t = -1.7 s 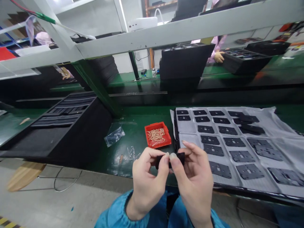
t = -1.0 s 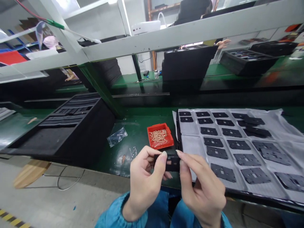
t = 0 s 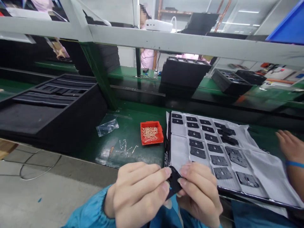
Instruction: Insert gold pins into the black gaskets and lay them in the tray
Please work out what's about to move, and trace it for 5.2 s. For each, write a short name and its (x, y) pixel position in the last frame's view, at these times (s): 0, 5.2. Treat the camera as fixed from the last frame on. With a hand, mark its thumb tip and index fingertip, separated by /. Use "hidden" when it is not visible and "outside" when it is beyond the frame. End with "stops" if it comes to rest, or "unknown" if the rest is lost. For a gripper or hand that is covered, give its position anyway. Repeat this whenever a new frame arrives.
left hand: (159, 195)/(166, 195) (127, 145)/(127, 146)
right hand: (182, 185)/(178, 186) (145, 176)/(139, 168)

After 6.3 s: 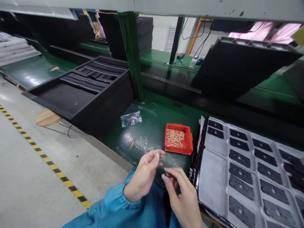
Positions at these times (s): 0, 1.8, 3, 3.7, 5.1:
black gasket plate: (216, 133) (216, 133) (214, 131) (223, 196) (192, 179)
small gold pin: (159, 155) hidden (262, 212) (224, 200) (199, 194)
left hand: (159, 154)/(163, 155) (126, 132)/(134, 132) (215, 133)/(217, 125) (206, 194)/(238, 206) (193, 191)/(190, 170)

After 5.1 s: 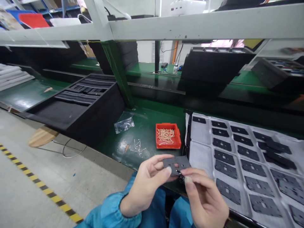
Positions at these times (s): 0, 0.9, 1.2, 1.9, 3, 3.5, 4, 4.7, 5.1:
black gasket plate: (176, 165) (176, 176) (176, 176) (183, 180) (183, 210) hidden hidden hidden hidden
left hand: (173, 171)/(173, 157) (178, 174)/(181, 176) (175, 166)/(174, 178) (176, 171)/(173, 182) outside/(177, 215) (165, 112)/(167, 117) (150, 123)/(150, 123) (141, 150)/(144, 152) (143, 149)/(146, 154)
right hand: (188, 181)/(188, 182) (184, 178)/(183, 180) (183, 179)/(181, 179) (192, 173)/(195, 164) (196, 216)/(195, 215) (211, 193)/(214, 174) (184, 178)/(181, 169) (166, 173)/(163, 171) (151, 156)/(149, 158)

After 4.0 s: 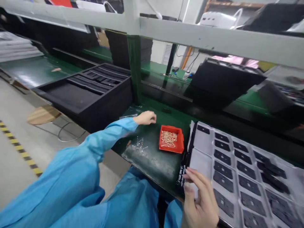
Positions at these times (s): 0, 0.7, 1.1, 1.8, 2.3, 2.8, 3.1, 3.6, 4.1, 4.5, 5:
black gasket plate: (203, 129) (203, 129) (203, 129) (203, 129) (203, 129) (203, 129) (203, 129) (202, 127) (203, 122) (165, 159) (163, 157)
small gold pin: hidden hidden hidden hidden (162, 153) (150, 158) (163, 163) (188, 172) (220, 182) hidden hidden
left hand: (155, 123)/(155, 122) (142, 147)/(144, 149) (145, 147)/(147, 151) (149, 153)/(152, 157) (121, 128)/(130, 128) (142, 163)/(148, 125) (181, 138)/(181, 131) (203, 128)/(201, 124) (206, 123)/(207, 122) (167, 160)/(167, 157) (164, 159)/(165, 156)
right hand: (187, 181)/(185, 172) (169, 173)/(165, 171) (152, 154)/(149, 155) (153, 155)/(150, 159) (167, 158)/(164, 160) (155, 156)/(149, 160) (185, 166)/(177, 173) (236, 214)/(221, 209) (225, 188)/(221, 188) (176, 158)/(172, 160) (168, 155)/(167, 158)

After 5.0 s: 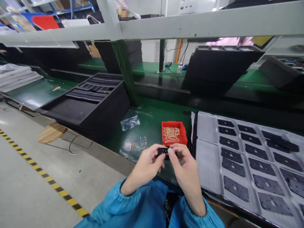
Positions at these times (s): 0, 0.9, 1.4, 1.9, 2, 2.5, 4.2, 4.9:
black gasket plate: (166, 153) (165, 157) (165, 161) (170, 172) (171, 172) (168, 175) (175, 201) (178, 204)
left hand: (167, 154)/(169, 151) (164, 150)/(164, 157) (161, 151)/(160, 158) (165, 164)/(166, 171) (166, 162)/(166, 171) (163, 161)/(162, 173) (171, 196)/(175, 190) (172, 197)/(178, 192)
right hand: (171, 150)/(170, 153) (170, 157)/(168, 156) (172, 165)/(178, 154) (178, 166)/(184, 158) (182, 167)/(184, 159) (178, 172)/(178, 163) (191, 201)/(189, 205) (194, 207)/(193, 216)

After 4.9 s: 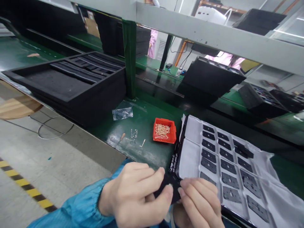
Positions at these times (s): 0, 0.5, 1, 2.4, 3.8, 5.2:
black gasket plate: (170, 188) (164, 124) hidden hidden hidden hidden
small gold pin: hidden hidden hidden (153, 151) hidden (188, 183)
left hand: (164, 182)/(171, 178) (164, 123)/(163, 127) (148, 123)/(147, 121) (148, 148)/(154, 149) (150, 147)/(150, 152) (216, 134)/(214, 130)
right hand: (181, 192)/(178, 200) (182, 164)/(181, 161) unknown

